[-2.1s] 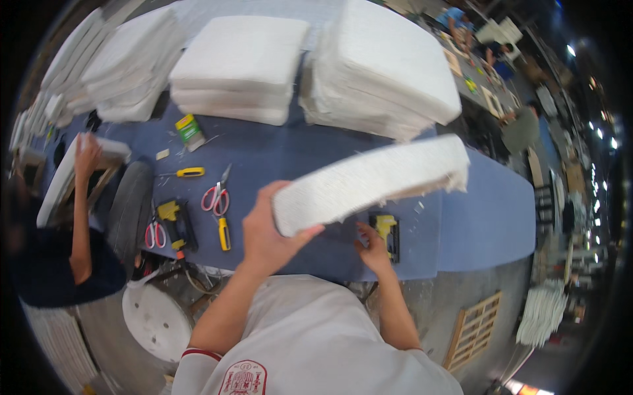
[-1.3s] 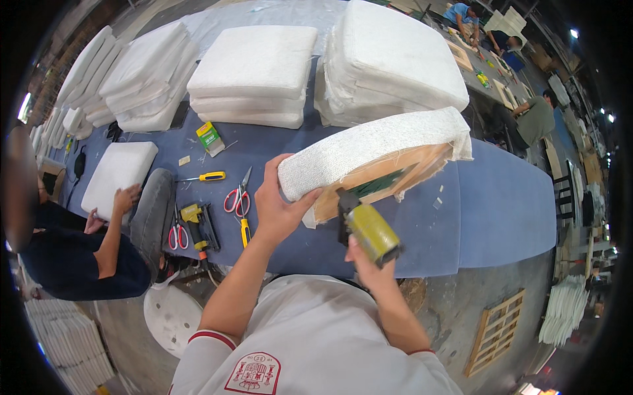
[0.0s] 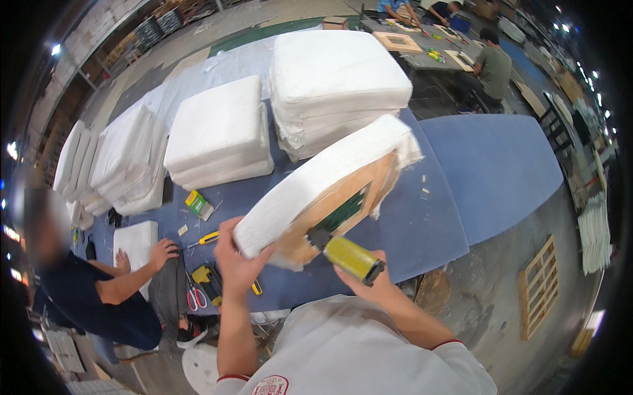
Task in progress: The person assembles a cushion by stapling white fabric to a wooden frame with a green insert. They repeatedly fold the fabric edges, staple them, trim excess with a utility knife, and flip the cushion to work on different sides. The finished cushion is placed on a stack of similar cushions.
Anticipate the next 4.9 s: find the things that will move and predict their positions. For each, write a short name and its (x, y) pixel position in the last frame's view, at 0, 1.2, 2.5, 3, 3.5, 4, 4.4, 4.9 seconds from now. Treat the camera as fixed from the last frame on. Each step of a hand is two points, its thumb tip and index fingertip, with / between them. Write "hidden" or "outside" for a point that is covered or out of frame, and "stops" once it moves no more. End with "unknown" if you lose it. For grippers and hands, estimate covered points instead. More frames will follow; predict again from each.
white fabric cushion with wooden frame: (328, 193) (360, 222) (328, 202) (328, 201) (315, 197) (313, 198) (310, 198) (305, 200)
yellow and black staple gun: (346, 257) (416, 255) (404, 178) (392, 186) (366, 192) (364, 191) (354, 203) (344, 199)
left hand: (268, 247)/(243, 219) (390, 227)/(361, 187) (324, 166)/(346, 135) (307, 178)/(343, 137) (307, 161)/(308, 133) (294, 177)/(321, 142) (292, 177)/(307, 142) (286, 180)/(297, 150)
right hand: (335, 269)/(336, 250) (385, 271)/(388, 258) (357, 195)/(367, 165) (343, 210)/(353, 171) (329, 206)/(335, 177) (326, 205)/(334, 173) (318, 219)/(328, 184) (313, 212)/(321, 177)

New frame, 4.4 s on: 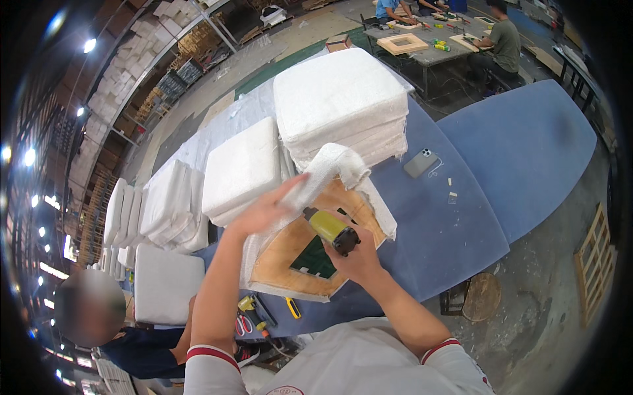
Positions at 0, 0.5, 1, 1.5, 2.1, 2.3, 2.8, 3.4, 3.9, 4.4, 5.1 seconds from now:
white fabric cushion with wooden frame: (316, 227) (313, 229) (314, 225) (312, 227) (310, 228) (309, 228) (305, 226) (303, 223) (307, 228) (306, 225) (314, 221)
yellow and black staple gun: (331, 230) (325, 226) (318, 233) (324, 236) (317, 243) (313, 247) (314, 247) (303, 253) (308, 254) (309, 260) (290, 270)
left hand: (297, 211)/(306, 176) (293, 215)/(298, 186) (288, 227)/(304, 187) (288, 216)/(291, 189) (287, 230)/(299, 196) (287, 236)/(300, 197) (278, 230)/(281, 203) (277, 243)/(288, 208) (259, 233)/(262, 214) (255, 218)/(263, 212) (262, 251)/(272, 220)
right hand: (324, 245)/(327, 212) (319, 240)/(319, 207) (313, 247)/(315, 215) (317, 250)/(317, 223) (309, 256)/(309, 227) (307, 258)/(305, 233) (308, 262)/(305, 235) (297, 265)/(294, 240) (300, 272)/(295, 242) (304, 274)/(301, 244) (287, 283)/(284, 245)

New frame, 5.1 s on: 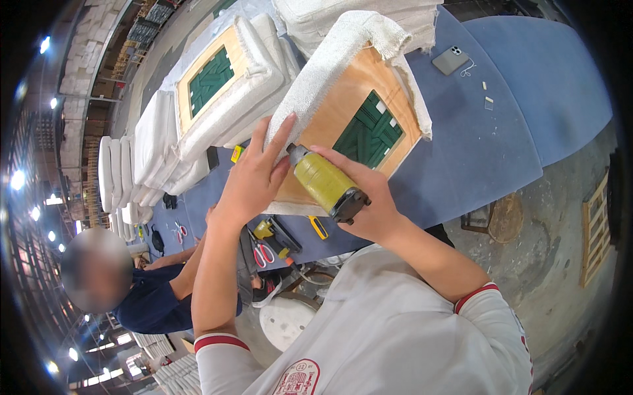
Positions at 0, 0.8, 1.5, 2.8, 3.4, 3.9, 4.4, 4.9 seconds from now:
white fabric cushion with wooden frame: (348, 114) (346, 117) (342, 116) (336, 123) (334, 126) (338, 137) (408, 180) (397, 164)
yellow and black staple gun: (326, 184) (313, 202) (317, 204) (307, 224) (299, 239) (403, 190) (453, 192) (453, 192)
left hand: (279, 163)/(289, 117) (279, 172)/(290, 117) (275, 176)/(275, 130) (279, 207)/(267, 158) (272, 211)/(267, 159) (298, 233)/(244, 176) (359, 272)/(308, 223) (333, 261)/(310, 234)
right hand: (322, 203)/(316, 149) (318, 214)/(303, 165) (319, 218)/(310, 168) (314, 240)/(303, 186) (309, 248)/(292, 198) (408, 203)/(399, 170) (495, 124)/(499, 99) (465, 119)/(483, 64)

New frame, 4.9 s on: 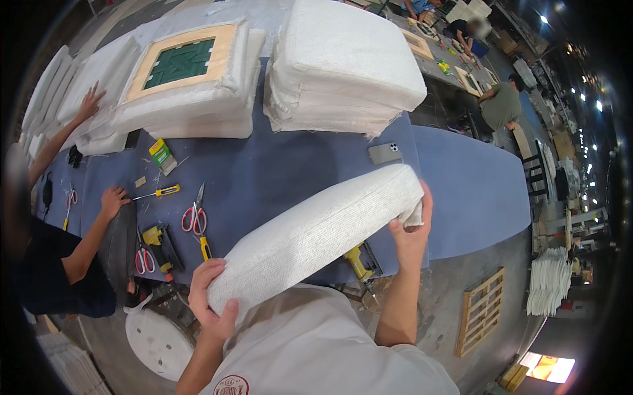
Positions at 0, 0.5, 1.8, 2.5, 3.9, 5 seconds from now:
white fabric cushion with wooden frame: (318, 235) (319, 261) (289, 189) (289, 185) (298, 181) (297, 185)
yellow-handled screwdriver: (205, 247) (205, 247) (216, 251) (234, 261) (241, 205) (251, 211)
left hand: (236, 299)/(218, 267) (219, 310)/(207, 273) (225, 264)/(215, 252) (248, 265)/(240, 252) (241, 218)/(237, 205) (256, 218)/(256, 212)
right hand: (388, 219)/(420, 180) (390, 263)/(412, 218) (263, 177)/(252, 143) (262, 168)/(259, 137) (267, 170)/(264, 138) (262, 170)/(261, 136)

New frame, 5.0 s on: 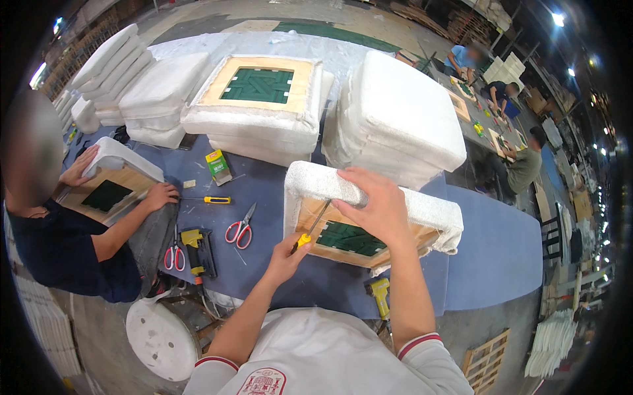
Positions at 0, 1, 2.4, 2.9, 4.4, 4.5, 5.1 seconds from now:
white fabric cushion with wooden frame: (366, 219) (362, 211) (348, 225) (368, 252) (361, 220) (361, 220) (364, 216)
yellow and black staple gun: (380, 294) (380, 294) (380, 294) (380, 294) (369, 275) (365, 273) (341, 274)
yellow-handled screwdriver: (306, 237) (311, 229) (255, 286) (252, 273) hidden hidden hidden
left hand: (310, 244)/(309, 238) (317, 237)/(313, 231) (264, 286)/(268, 284) (259, 264)/(268, 264) (302, 240)/(318, 216) (301, 241)/(317, 218) (301, 244)/(320, 225)
right hand: (339, 202)/(343, 174) (341, 197)/(345, 169) (331, 203)/(329, 166) (354, 262)/(353, 245) (359, 284)/(362, 279) (355, 282)/(358, 276) (324, 281)/(339, 243)

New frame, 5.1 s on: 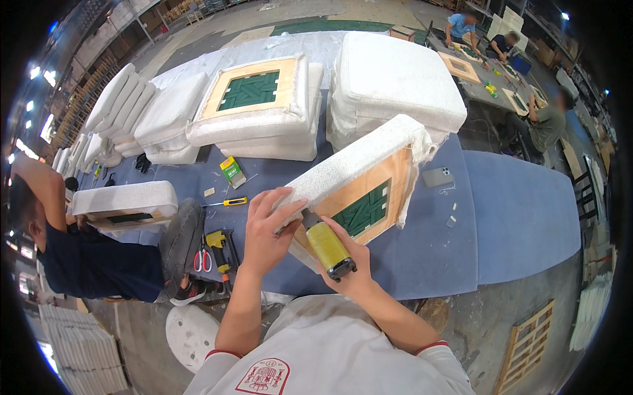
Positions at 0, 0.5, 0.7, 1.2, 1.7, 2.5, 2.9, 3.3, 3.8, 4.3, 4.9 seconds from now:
white fabric cushion with wooden frame: (351, 188) (353, 189) (352, 196) (387, 245) (400, 258) (313, 209) (315, 279) (317, 269) (344, 234) stops
yellow and black staple gun: (328, 246) (335, 240) (372, 246) (417, 262) (417, 262) (417, 262) (417, 262) (417, 262) (417, 262) (417, 262) hidden
left hand: (295, 223)/(305, 202) (295, 227)/(294, 193) (297, 248)/(275, 195) (320, 323)/(323, 256) (433, 263)/(449, 202) (301, 252)/(288, 183) (234, 293)/(221, 252) (252, 266)/(240, 233) (287, 266)/(284, 257) (309, 255)/(293, 243) (337, 207)/(332, 191)
right hand: (319, 257)/(325, 216) (323, 252)/(326, 215) (362, 257)/(359, 229) (469, 228)/(470, 215) (472, 222)/(475, 205) (401, 273)/(398, 263) (394, 245)/(393, 241) (402, 248)/(384, 237) (407, 262)/(414, 242) (392, 251)/(408, 231) (387, 194)/(403, 184)

